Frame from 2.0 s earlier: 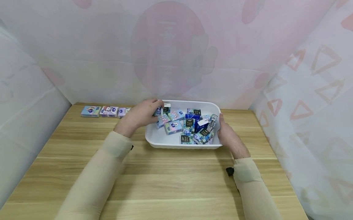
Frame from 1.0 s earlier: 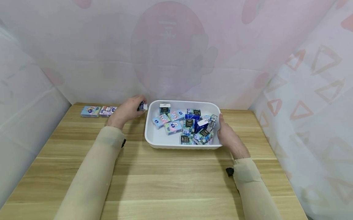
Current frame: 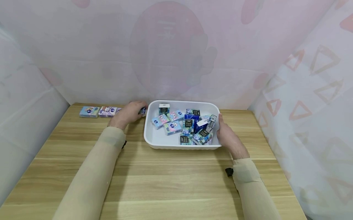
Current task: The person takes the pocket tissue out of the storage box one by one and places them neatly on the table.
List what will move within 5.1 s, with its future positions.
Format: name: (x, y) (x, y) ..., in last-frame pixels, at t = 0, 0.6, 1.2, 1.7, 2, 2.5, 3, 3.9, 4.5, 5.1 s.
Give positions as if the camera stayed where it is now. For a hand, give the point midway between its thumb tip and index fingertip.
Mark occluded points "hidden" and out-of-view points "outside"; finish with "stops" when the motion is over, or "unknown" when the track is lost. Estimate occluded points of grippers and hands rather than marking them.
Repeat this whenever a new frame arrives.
light blue cartoon tissue pack: (172, 127) (172, 127) (172, 127) (172, 127) (172, 127) (172, 127) (175, 127) (174, 129) (165, 121) (148, 116)
left hand: (141, 112) (140, 114) (144, 108) (157, 113) (164, 117) (170, 124) (172, 127) (171, 130) (163, 122) (146, 115)

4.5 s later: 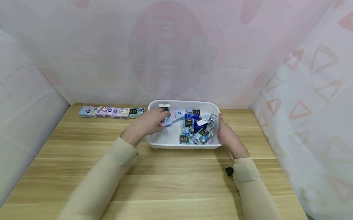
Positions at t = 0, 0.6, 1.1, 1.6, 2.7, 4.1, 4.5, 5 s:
light blue cartoon tissue pack: (165, 121) (148, 115) (129, 115) (113, 116) (87, 123) (86, 123) (84, 123) (83, 123)
left hand: (163, 121) (146, 115) (128, 114) (111, 115) (86, 122) (81, 122) (93, 119) (117, 116)

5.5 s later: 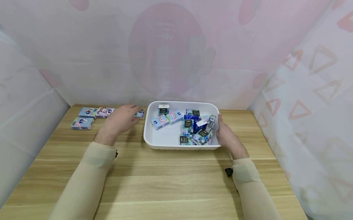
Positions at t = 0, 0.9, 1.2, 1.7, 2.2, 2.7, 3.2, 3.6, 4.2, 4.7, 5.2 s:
dark blue floral tissue pack: (188, 126) (188, 126) (188, 126) (188, 126) (189, 128) (188, 128) (187, 128) (184, 129) (173, 127) (161, 121) (147, 117)
left hand: (136, 115) (166, 123) (175, 124) (186, 125) (188, 126) (187, 129) (186, 129) (182, 129) (170, 123) (156, 117) (139, 113)

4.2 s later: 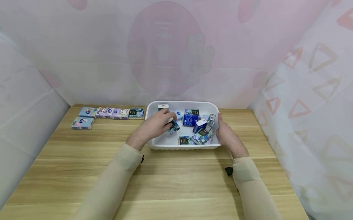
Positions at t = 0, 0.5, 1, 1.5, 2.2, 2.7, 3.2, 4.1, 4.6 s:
dark blue floral tissue pack: (173, 126) (161, 121) (146, 117) (133, 113) (114, 119) (107, 123) (107, 125) (103, 123) (103, 122)
left hand: (170, 122) (156, 117) (138, 112) (124, 110) (107, 114) (98, 118) (104, 123) (100, 118) (100, 119)

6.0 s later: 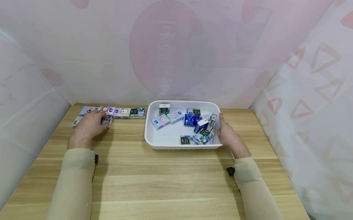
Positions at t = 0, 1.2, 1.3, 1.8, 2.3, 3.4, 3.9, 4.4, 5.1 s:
light blue cartoon tissue pack: (161, 121) (161, 121) (161, 121) (161, 121) (166, 121) (165, 124) (153, 121) (139, 119) (129, 120)
left hand: (104, 121) (148, 122) (151, 122) (159, 121) (161, 121) (162, 125) (150, 121) (141, 119) (129, 121)

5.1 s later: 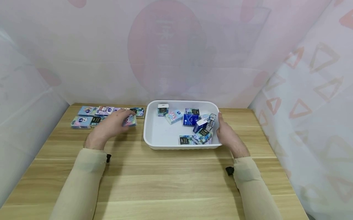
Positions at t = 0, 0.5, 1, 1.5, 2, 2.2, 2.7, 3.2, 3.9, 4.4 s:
light blue cartoon tissue pack: (129, 120) (122, 122) (121, 123) (120, 123) (117, 122) stops
left hand: (128, 121) (121, 122) (119, 122) (120, 121) (134, 115) (140, 116) (152, 117) (160, 113) stops

